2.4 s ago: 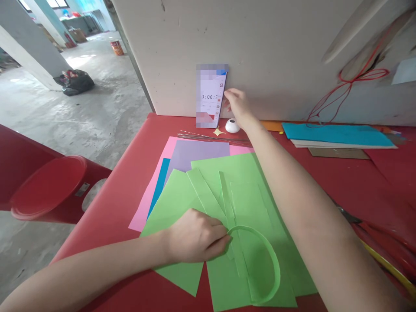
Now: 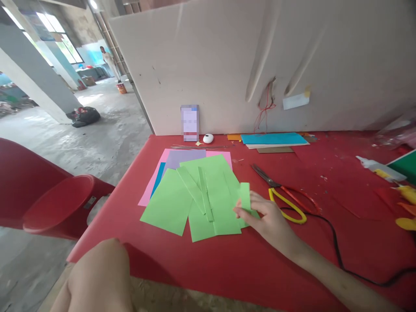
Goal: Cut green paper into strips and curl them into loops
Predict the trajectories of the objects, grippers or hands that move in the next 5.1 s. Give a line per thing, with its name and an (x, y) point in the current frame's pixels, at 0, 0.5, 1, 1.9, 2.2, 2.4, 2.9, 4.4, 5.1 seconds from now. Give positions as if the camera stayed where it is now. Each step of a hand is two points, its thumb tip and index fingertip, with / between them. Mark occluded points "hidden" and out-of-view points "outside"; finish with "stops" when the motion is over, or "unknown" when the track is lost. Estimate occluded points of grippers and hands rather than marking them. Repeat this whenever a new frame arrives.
curled green paper strip: (244, 196) (234, 203) (227, 206) (224, 220) stops
right hand: (234, 206)/(242, 222) (225, 212)/(236, 228) (226, 212)/(231, 228) (228, 219)/(229, 228) stops

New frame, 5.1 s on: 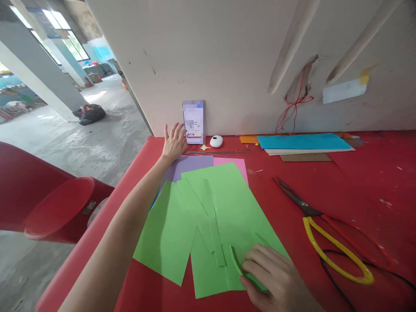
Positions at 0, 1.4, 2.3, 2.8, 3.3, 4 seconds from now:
left hand: (185, 140)/(188, 132) (186, 122)/(186, 128) (189, 153)/(199, 148) (189, 144)/(194, 136) (189, 202)/(205, 211) (188, 142)/(188, 138)

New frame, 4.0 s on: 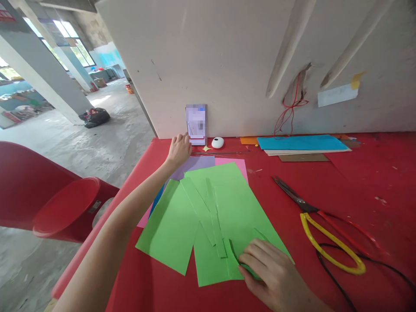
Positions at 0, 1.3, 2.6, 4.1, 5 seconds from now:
curled green paper strip: (237, 259) (251, 198) (238, 225) (241, 219) (244, 264)
left hand: (191, 143)/(191, 139) (220, 207)/(233, 202) (239, 240)/(235, 219) (238, 235)/(236, 217) (216, 278)/(216, 285)
right hand: (244, 258)/(241, 268) (265, 209)/(261, 214) (237, 217)/(257, 234) (244, 211)/(240, 210) (254, 246)/(260, 258)

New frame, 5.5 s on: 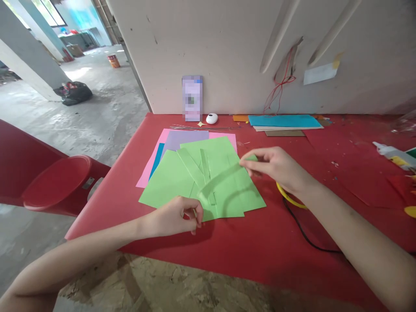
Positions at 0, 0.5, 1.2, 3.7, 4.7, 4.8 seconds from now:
curled green paper strip: (222, 177) (206, 166) (202, 168) (182, 173) (184, 153) (185, 152)
small green paper sheet: (166, 179) (166, 179) (171, 190) (156, 182) (158, 166) (158, 166)
flat green paper strip: (192, 168) (192, 168) (190, 161) (168, 189) (171, 160) (171, 160)
narrow flat green paper strip: (206, 168) (206, 168) (206, 168) (206, 168) (183, 182) (183, 180)
left hand: (192, 225)/(197, 229) (198, 194)/(217, 187) (180, 179)/(192, 170) unknown
right hand: (239, 162)/(242, 169) (200, 157)/(199, 154) (193, 157)/(191, 152) (179, 160)/(177, 154) unknown

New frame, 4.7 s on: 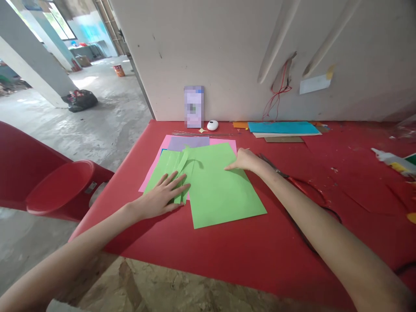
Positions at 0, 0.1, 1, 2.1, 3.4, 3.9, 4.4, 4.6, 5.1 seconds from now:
curled green paper strip: (186, 159) (186, 158) (191, 147) stops
large green paper sheet: hidden hidden (244, 147) (280, 206) (280, 210) (273, 206) (268, 209) (265, 214) (281, 262)
small green paper sheet: (161, 172) (161, 171) (164, 163) stops
narrow flat green paper strip: (185, 187) (185, 186) (187, 167) stops

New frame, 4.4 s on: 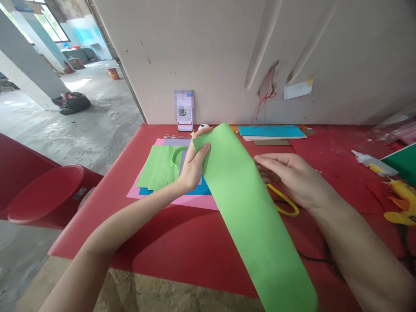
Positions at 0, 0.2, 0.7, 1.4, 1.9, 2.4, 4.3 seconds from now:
large green paper sheet: (250, 212) (247, 217) (260, 266) (232, 270) (200, 238) (223, 233) (195, 234)
left hand: (209, 142)/(212, 129) (208, 153)/(209, 138) (203, 209)/(207, 195) (190, 232)/(165, 221) (165, 216)/(144, 197) (195, 220)/(172, 202) (183, 204)/(180, 210)
right hand: (250, 157)/(242, 166) (238, 169)/(235, 176) (209, 212)/(228, 221) (213, 236)/(236, 240) (265, 215)/(291, 230) (218, 207)/(234, 221) (277, 208)/(296, 224)

